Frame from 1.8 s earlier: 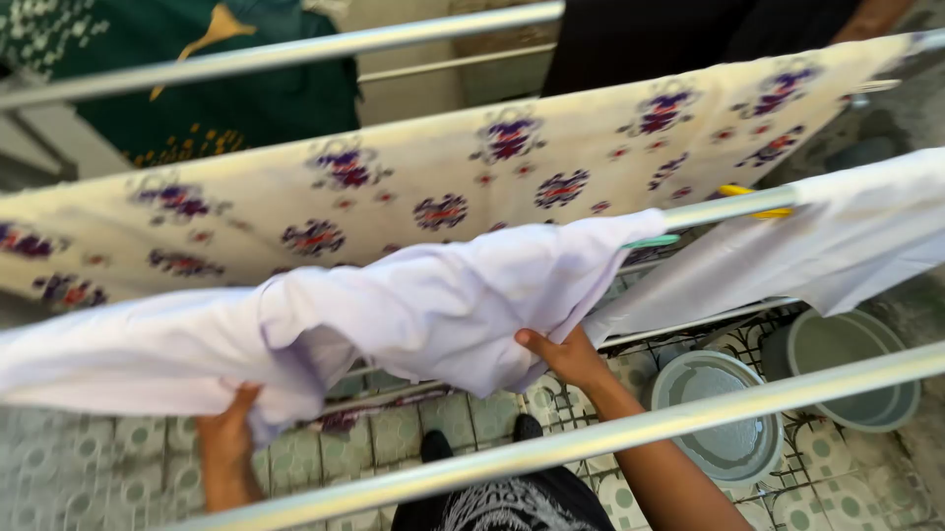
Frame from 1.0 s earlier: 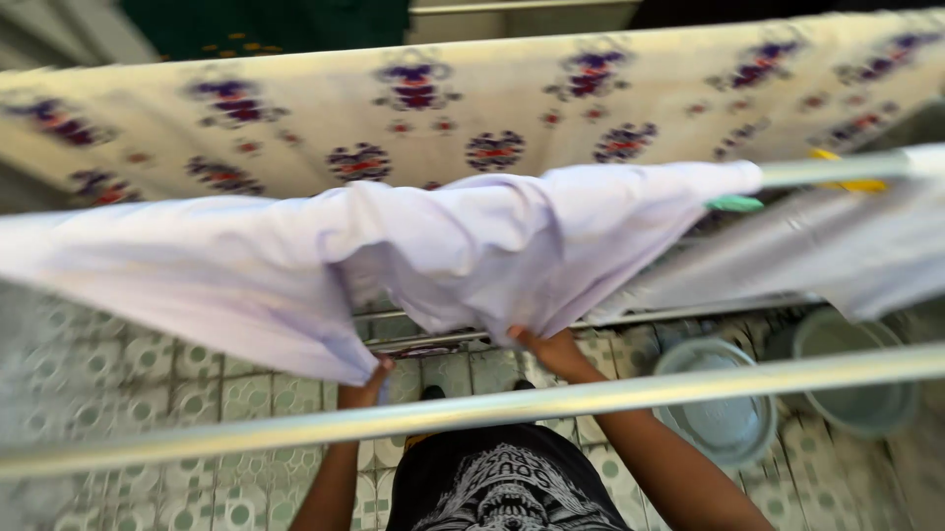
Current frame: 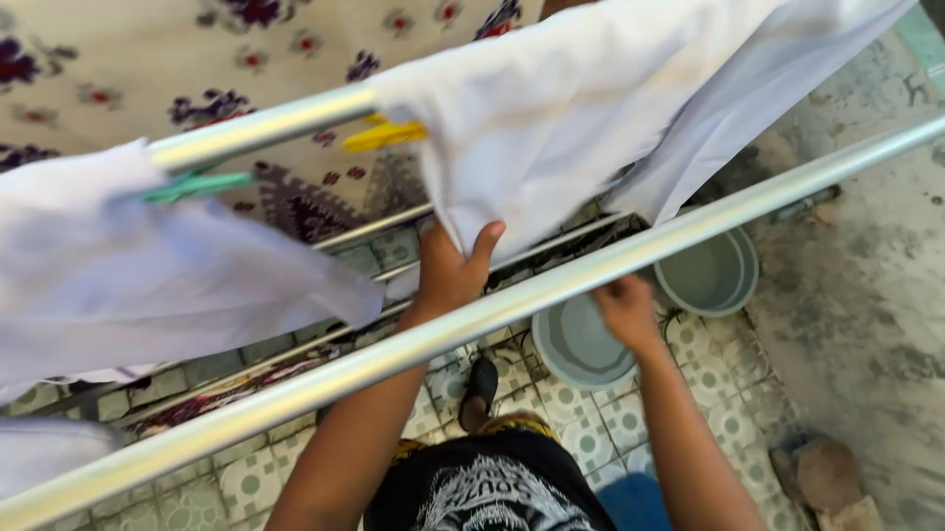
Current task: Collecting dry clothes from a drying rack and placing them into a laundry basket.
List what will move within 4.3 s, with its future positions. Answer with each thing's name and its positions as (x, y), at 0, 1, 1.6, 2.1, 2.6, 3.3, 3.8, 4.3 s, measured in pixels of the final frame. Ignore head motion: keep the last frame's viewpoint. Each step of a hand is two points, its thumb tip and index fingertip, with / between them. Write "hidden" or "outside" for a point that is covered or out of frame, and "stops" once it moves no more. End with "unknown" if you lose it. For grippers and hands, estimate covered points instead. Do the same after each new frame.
cream cloth with purple floral pattern: (207, 81) (207, 81) (207, 81) (207, 81) (48, 76) (60, 67) (350, 197) (311, 375)
white clothespin: (430, 4) (430, 4) (430, 4) (448, 13) hidden hidden hidden hidden
left hand: (496, 224)/(462, 185) (445, 244)/(438, 217) (209, 202)/(117, 180) (222, 204)/(239, 209) (191, 94)/(84, 129) (190, 91)/(78, 117) (407, 417)/(402, 416) (277, 470)/(266, 463)
right hand: (594, 286)/(591, 280) (730, 125)/(720, 120) (341, 182)/(362, 151) (440, 22)/outside (425, 61)/(452, 34) (369, 259)/(372, 255) (438, 347)/(454, 303) (376, 426)/(360, 386)

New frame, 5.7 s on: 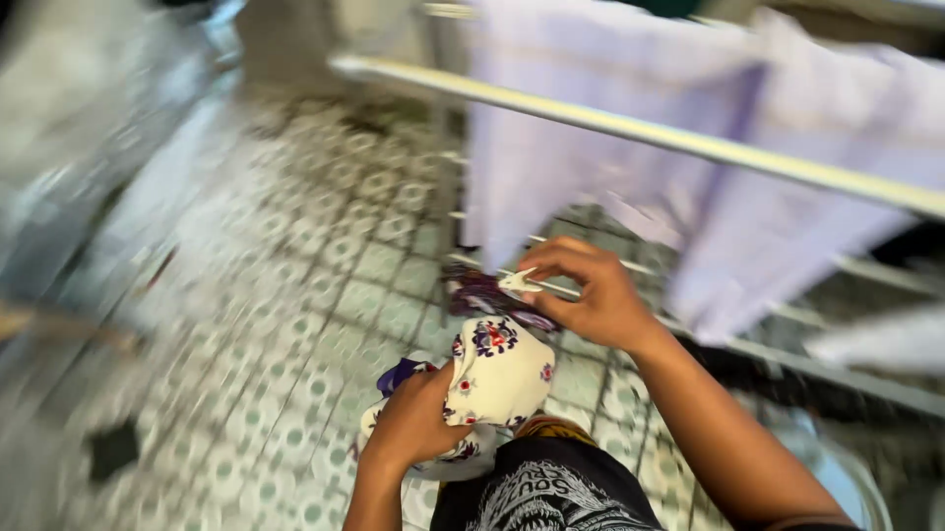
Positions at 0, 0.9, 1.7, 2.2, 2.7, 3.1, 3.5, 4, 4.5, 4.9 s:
cream cloth with purple floral pattern: (480, 386) outside outside outside hidden hidden hidden outside outside outside
white clothespin: (518, 282) outside outside hidden hidden hidden hidden outside outside hidden
left hand: (469, 426)/(472, 367) outside outside outside unknown
right hand: (534, 291)/(521, 258) outside unknown

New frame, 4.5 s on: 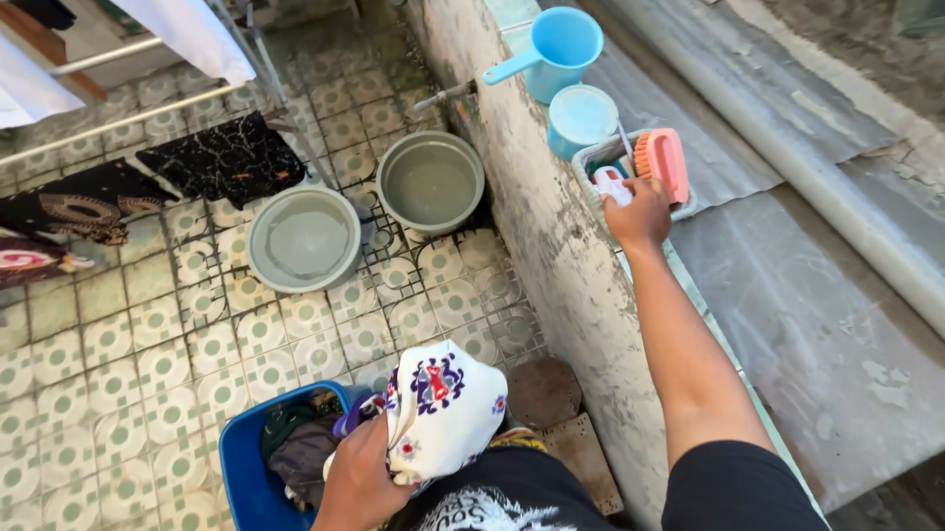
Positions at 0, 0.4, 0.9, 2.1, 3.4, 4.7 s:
cream cloth with purple floral pattern: (439, 413) (410, 400) (252, 525) outside outside outside
left hand: (417, 473)/(407, 403) (406, 450)/(376, 393) outside outside outside outside
right hand: (605, 200)/(623, 188) (484, 356)/(453, 339) (316, 480)/(281, 489) outside (226, 423)/(190, 399) (198, 327)/(199, 332)

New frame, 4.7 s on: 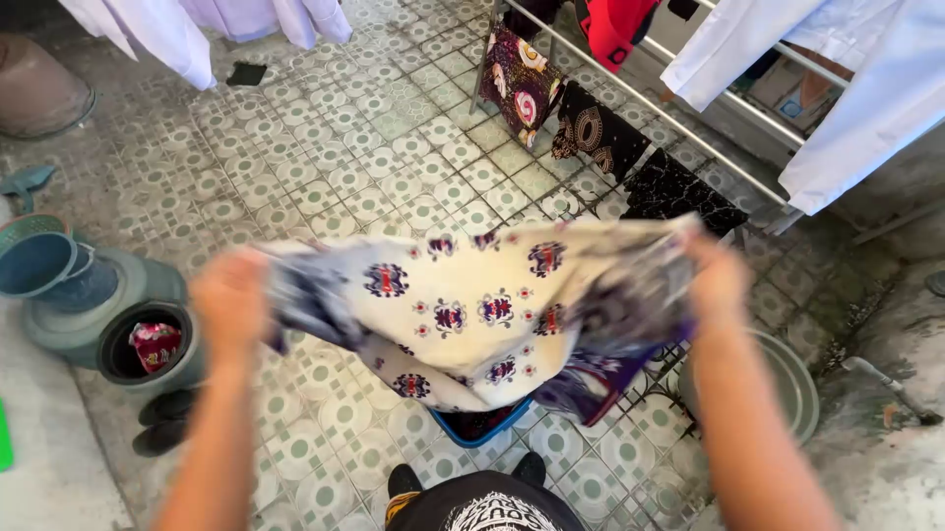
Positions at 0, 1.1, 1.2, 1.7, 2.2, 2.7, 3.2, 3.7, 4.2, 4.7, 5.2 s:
cream cloth with purple floral pattern: (472, 317) (497, 389) (482, 387) (522, 337) (530, 318) (550, 296) (584, 304) (522, 356) (519, 329) (537, 328) (423, 304)
left hand: (255, 255)/(264, 262) (468, 364)/(493, 343) (424, 351)/(440, 325) (342, 299)/(353, 284) (264, 216)/(268, 200) (418, 205)/(416, 207) (551, 319)/(552, 294) (466, 301)/(483, 290) (442, 247)/(445, 246) (539, 301)/(541, 275) (313, 167)/(298, 155)
right hand: (690, 238)/(677, 238) (522, 381)/(514, 364) (536, 374)/(530, 362) (754, 306)/(742, 289) (865, 307)/(859, 310) (690, 266)/(672, 269) (568, 342)/(556, 323) (577, 342)/(573, 323) (584, 302)/(582, 300) (571, 320)/(561, 273) (511, 404)/(485, 368)

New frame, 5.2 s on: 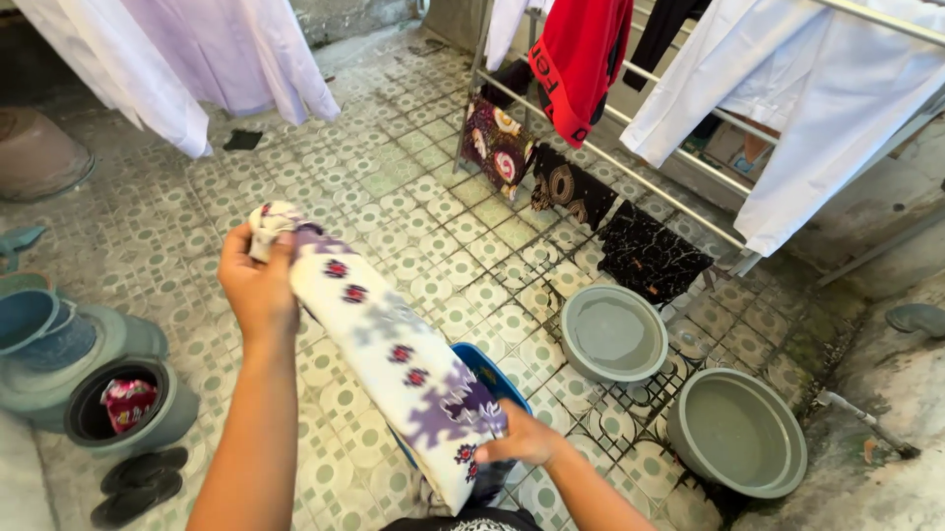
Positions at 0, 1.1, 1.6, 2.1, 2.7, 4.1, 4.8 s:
cream cloth with purple floral pattern: (391, 361) (512, 384) (480, 445) (469, 418) (483, 449) (485, 404) (485, 404)
left hand: (288, 233)/(275, 223) (415, 398)/(495, 385) (440, 428)/(466, 408) (411, 361)/(432, 366) (475, 445)/(469, 388) (422, 428)/(418, 424) (497, 464)/(488, 405)
right hand: (481, 463)/(456, 426) (548, 300)/(544, 301) (498, 402)/(472, 402) (506, 424)/(496, 396) (508, 430)/(488, 400) (546, 419)/(546, 401) (540, 455)/(540, 396)

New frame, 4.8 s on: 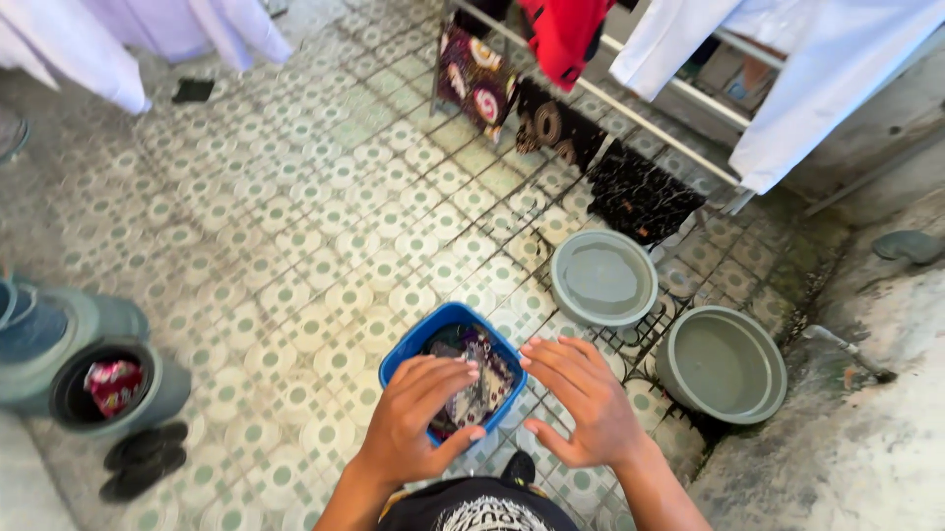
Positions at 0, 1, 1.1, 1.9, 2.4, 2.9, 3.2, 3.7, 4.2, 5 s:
left hand: (485, 432)/(473, 376) (269, 512)/(245, 461) (241, 506)/(214, 464) (176, 257)/(167, 232) (291, 134)/(298, 116) (386, 32)/(394, 16) outside outside outside (636, 6)/(649, 6)
right hand: (528, 420)/(526, 364) (294, 460)/(290, 450) (257, 456)/(250, 447) (181, 231)/(179, 228) (328, 139)/(328, 136) (409, 45)/(410, 45) (465, 46)/(466, 48) outside outside outside

